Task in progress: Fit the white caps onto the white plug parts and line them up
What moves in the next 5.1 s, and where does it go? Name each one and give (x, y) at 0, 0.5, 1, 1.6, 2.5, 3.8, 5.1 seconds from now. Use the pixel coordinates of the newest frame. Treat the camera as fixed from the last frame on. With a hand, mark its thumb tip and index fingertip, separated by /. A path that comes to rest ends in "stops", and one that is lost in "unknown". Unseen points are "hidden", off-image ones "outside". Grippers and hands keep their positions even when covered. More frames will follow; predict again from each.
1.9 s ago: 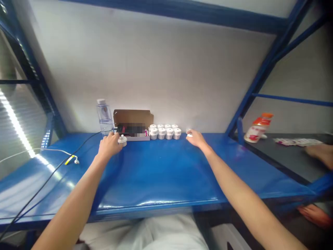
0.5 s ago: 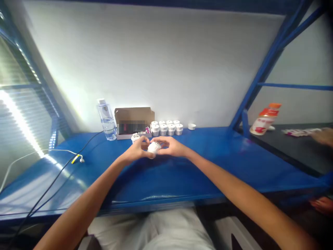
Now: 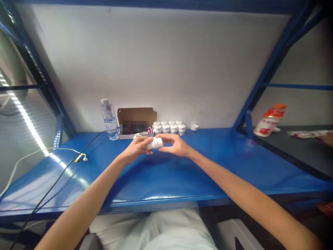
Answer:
white plug part: (151, 144) (155, 147) (159, 145) (154, 147) hidden (188, 128) (188, 128)
white cap: (159, 142) (161, 146) (163, 144) (161, 144) hidden (187, 123) (187, 123)
white plug part: (137, 137) (137, 137) (137, 137) hidden hidden (146, 145) (157, 151)
white cap: (194, 127) (194, 127) (194, 127) (194, 127) hidden (193, 129) (159, 146)
left hand: (153, 140)/(156, 143) (159, 145)/(158, 144) (159, 144)/(157, 141) (158, 146)/(154, 140) (149, 144)/(148, 141) (146, 145)/(147, 139) (162, 158)/(159, 146)
right hand: (160, 150)/(155, 139) (158, 142)/(157, 142) (158, 139)/(158, 142) (158, 144)/(157, 142) unknown

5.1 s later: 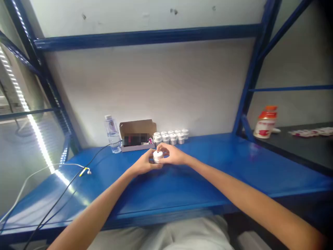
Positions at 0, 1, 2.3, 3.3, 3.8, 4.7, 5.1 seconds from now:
white plug part: (157, 159) (155, 154) (156, 157) (156, 155) (180, 151) (186, 139) (188, 140)
white cap: (159, 154) (162, 154) (162, 156) (162, 153) (179, 143) (185, 133) (188, 135)
left hand: (163, 166)/(160, 155) (159, 155)/(158, 152) (161, 159)/(156, 154) (161, 159)/(159, 155) (159, 163)/(156, 164) stops
right hand: (159, 163)/(157, 153) (159, 150)/(159, 151) (158, 153)/(158, 152) (159, 156)/(160, 152) (175, 147)/(176, 145) (180, 139)/(178, 138) (164, 165)/(159, 155)

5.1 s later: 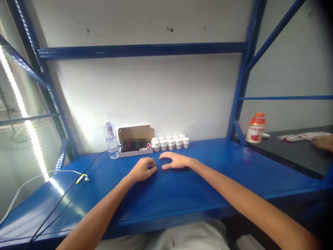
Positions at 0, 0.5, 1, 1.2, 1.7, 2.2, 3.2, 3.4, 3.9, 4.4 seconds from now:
white plug part: (186, 145) (186, 145) (186, 145) (186, 145) (186, 145) (176, 149) (151, 158) (151, 157) (155, 160) (149, 159)
white cap: (186, 140) (186, 140) (186, 140) (186, 140) (186, 140) (178, 144) (157, 156) (154, 152) (163, 157) (189, 144)
right hand: (163, 170)/(158, 160) (164, 170)/(159, 160) (166, 174)/(158, 162) (165, 171)/(160, 163) (164, 156)/(164, 158) (180, 147)/(179, 137) (155, 158)/(154, 154) (161, 155)/(156, 151) (160, 164)/(156, 153) (188, 148)/(189, 146)

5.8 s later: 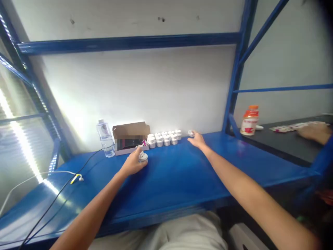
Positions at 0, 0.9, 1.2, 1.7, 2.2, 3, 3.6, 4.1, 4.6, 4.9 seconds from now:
white plug part: (178, 136) (178, 136) (179, 137) (182, 144) (172, 153) (147, 155) (159, 157) (145, 153) (143, 151) (149, 160)
white cap: (178, 131) (178, 131) (178, 133) (182, 138) (171, 146) (152, 154) (152, 154) (152, 154) (175, 137) (188, 138)
white plug part: (143, 158) (144, 158) (130, 155) (114, 154) stops
left hand: (146, 162)/(143, 156) (147, 162)/(145, 156) (133, 159)/(130, 153) (118, 160)/(114, 153) (130, 153)/(125, 146) (151, 152)/(150, 151) (161, 163)/(164, 159) (149, 148)/(147, 150) (142, 152)/(146, 149) (151, 166)/(154, 157)
right hand: (189, 139)/(190, 131) (185, 141)/(184, 138) (182, 140)/(178, 132) (181, 140)/(183, 136) (169, 150)/(172, 146) (152, 147)/(151, 153) (155, 146)/(157, 158) (152, 149)/(152, 154) (174, 140)/(176, 135) (185, 140)/(190, 135)

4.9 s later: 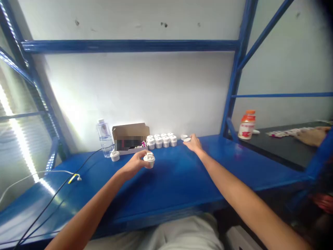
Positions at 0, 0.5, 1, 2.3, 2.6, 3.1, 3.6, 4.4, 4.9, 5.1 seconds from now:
white plug part: (149, 160) (138, 159) (123, 154) stops
white plug part: (173, 144) (173, 144) (173, 144) (137, 149) (140, 153) (142, 156) (141, 154) (137, 156) (130, 152) (131, 152)
white plug part: hidden hidden hidden hidden (171, 139) (171, 139) (171, 139) (170, 138) (170, 152) (155, 155)
white cap: (170, 134) (170, 134) (170, 134) (170, 134) (170, 134) (170, 134) (170, 134) (170, 134) (169, 146) (159, 151)
left hand: (150, 167)/(154, 158) (141, 162)/(140, 157) (125, 155)/(122, 148) (137, 146)/(139, 151) (142, 154)/(142, 152) (146, 157)/(144, 154) (146, 155)/(142, 152) (142, 159)/(135, 155) (134, 153)/(128, 147) (148, 156)/(145, 151)
right hand: (184, 142)/(189, 137) (184, 142)/(187, 137) (171, 147)/(171, 137) (170, 144)/(165, 136) (175, 147)/(177, 142) (175, 147)/(178, 147) (173, 147)/(174, 142) (172, 142)/(168, 136) (165, 149)/(168, 146) (153, 149)/(157, 151)

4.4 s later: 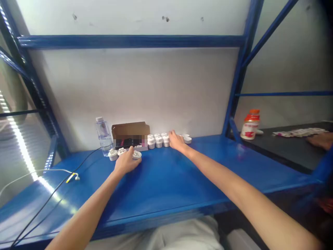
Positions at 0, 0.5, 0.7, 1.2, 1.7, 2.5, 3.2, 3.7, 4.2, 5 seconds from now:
white plug part: (137, 156) (130, 151) stops
white plug part: (171, 138) (170, 152) (155, 155) (151, 153) (141, 149) (140, 157) (138, 151) (138, 151) (138, 151) hidden
white cap: (171, 133) (170, 145) (159, 151) (158, 152) (171, 137) (183, 141) stops
white plug part: (166, 144) (166, 144) (166, 144) (166, 144) (166, 144) (166, 144) (166, 144) (156, 153) (151, 157) (144, 149)
white cap: (166, 138) (166, 138) (166, 138) (166, 138) (166, 138) (166, 138) (166, 138) (156, 147) (156, 153) (156, 148)
left hand: (141, 159)/(135, 155) (133, 153)/(127, 146) (148, 156)/(145, 150) (156, 156)/(151, 150) (141, 150)/(138, 148) (142, 160)/(139, 153) (133, 154)/(133, 152) (153, 165)/(152, 155) (155, 163)/(154, 149) (142, 144)/(141, 152)
right hand: (172, 141)/(169, 136) (166, 148)/(169, 146) (153, 148)/(157, 151) (153, 142)/(154, 156) (169, 141)/(168, 134) (180, 143)/(184, 136) (167, 150)/(164, 139) (160, 155)/(158, 146) (155, 147)/(154, 149) (156, 154)/(152, 145)

